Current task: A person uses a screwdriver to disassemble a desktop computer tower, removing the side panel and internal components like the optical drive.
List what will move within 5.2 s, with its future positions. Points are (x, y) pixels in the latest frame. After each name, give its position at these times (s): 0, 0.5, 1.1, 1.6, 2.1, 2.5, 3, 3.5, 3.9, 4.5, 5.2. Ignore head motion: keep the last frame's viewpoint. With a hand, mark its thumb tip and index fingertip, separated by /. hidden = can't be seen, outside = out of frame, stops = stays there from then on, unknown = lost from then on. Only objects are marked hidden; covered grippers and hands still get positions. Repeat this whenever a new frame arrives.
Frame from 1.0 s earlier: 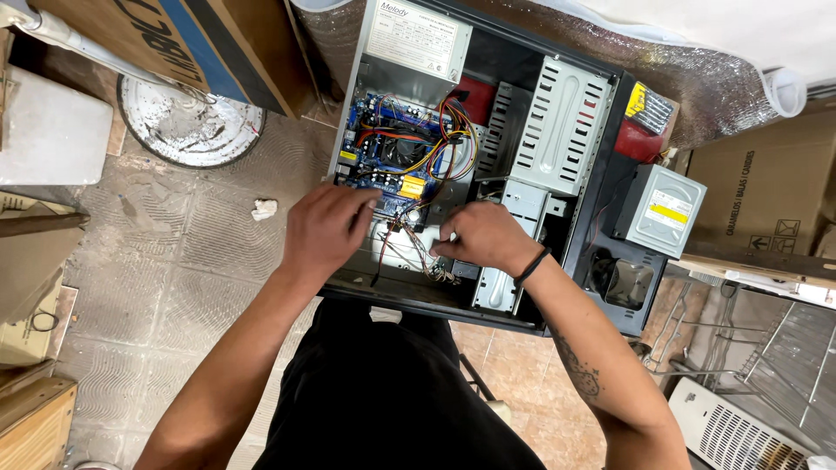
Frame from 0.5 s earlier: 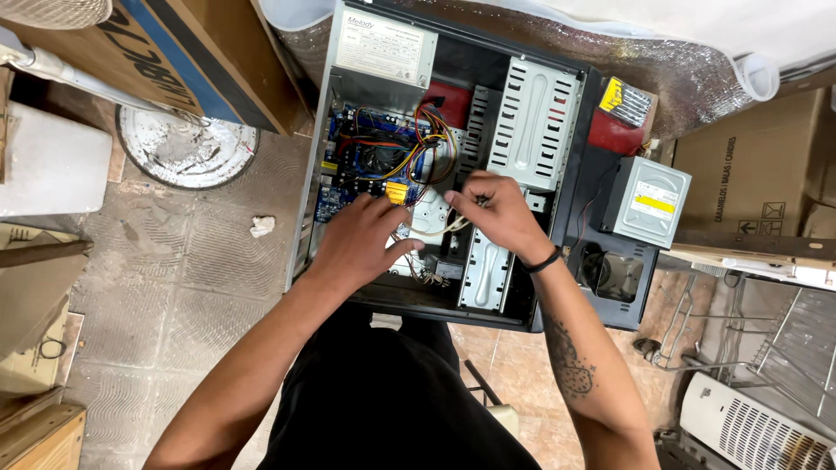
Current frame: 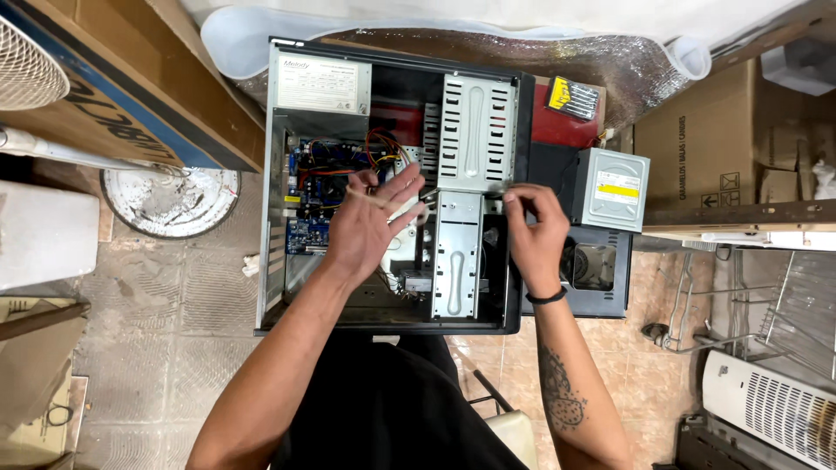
metal card reader with beige cable: hidden hidden (457, 208) (446, 206) (413, 207) (393, 208) (379, 230) (428, 239) (473, 258) (527, 268) (586, 245)
left hand: (350, 175)/(376, 185) (418, 223)/(416, 195) (427, 216)/(423, 193) (426, 212)/(418, 189) (379, 207)/(387, 195) (348, 213)/(361, 199) (342, 215)/(329, 200) (375, 187)/(383, 183) (412, 210)/(426, 195) (491, 210)/(493, 198) (617, 203)/(621, 191)
right hand: (511, 195)/(508, 193) (504, 213)/(519, 201) (506, 215)/(522, 197) (507, 212)/(519, 192) (507, 209)/(514, 187) (508, 206)/(516, 186) (507, 210)/(531, 186) (471, 269)/(476, 228) (511, 287)/(519, 254) (552, 301)/(572, 276) (618, 276)/(617, 238)

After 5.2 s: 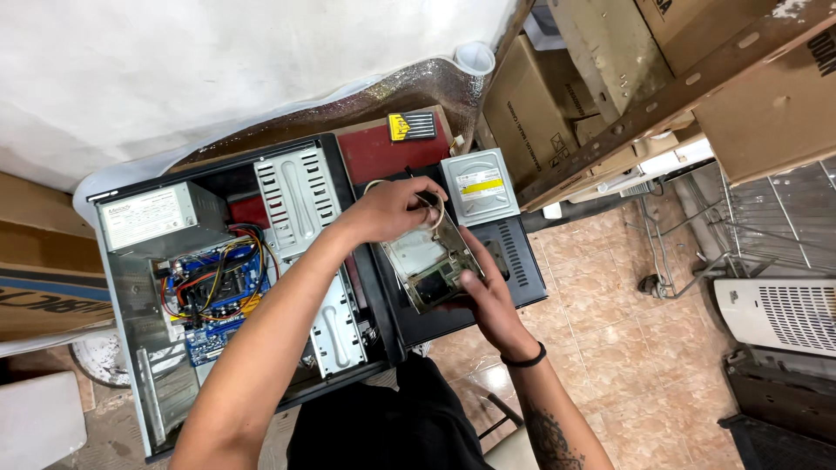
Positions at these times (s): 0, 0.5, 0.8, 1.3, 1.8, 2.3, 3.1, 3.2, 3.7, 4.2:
metal card reader with beige cable: (430, 257) (453, 233) (424, 232) (436, 237) (406, 204) (437, 238) (437, 209) (441, 208) (414, 208) (419, 209)
left hand: (434, 211)/(444, 198) (386, 182)/(368, 162) (395, 207)/(393, 206) (403, 193)/(403, 199) (379, 180)/(380, 186) (421, 209)/(418, 204) (420, 190)/(412, 195) (420, 187)/(414, 187) (390, 210)/(386, 197) (398, 217)/(395, 199)
right hand: (463, 275)/(462, 238) (468, 253)/(481, 219) (481, 234)/(463, 217) (435, 210)/(430, 186) (472, 268)/(462, 263) (473, 204)/(464, 200) (453, 221)/(457, 207) (457, 221)/(462, 208) (428, 217)/(440, 209) (444, 220)/(458, 198)

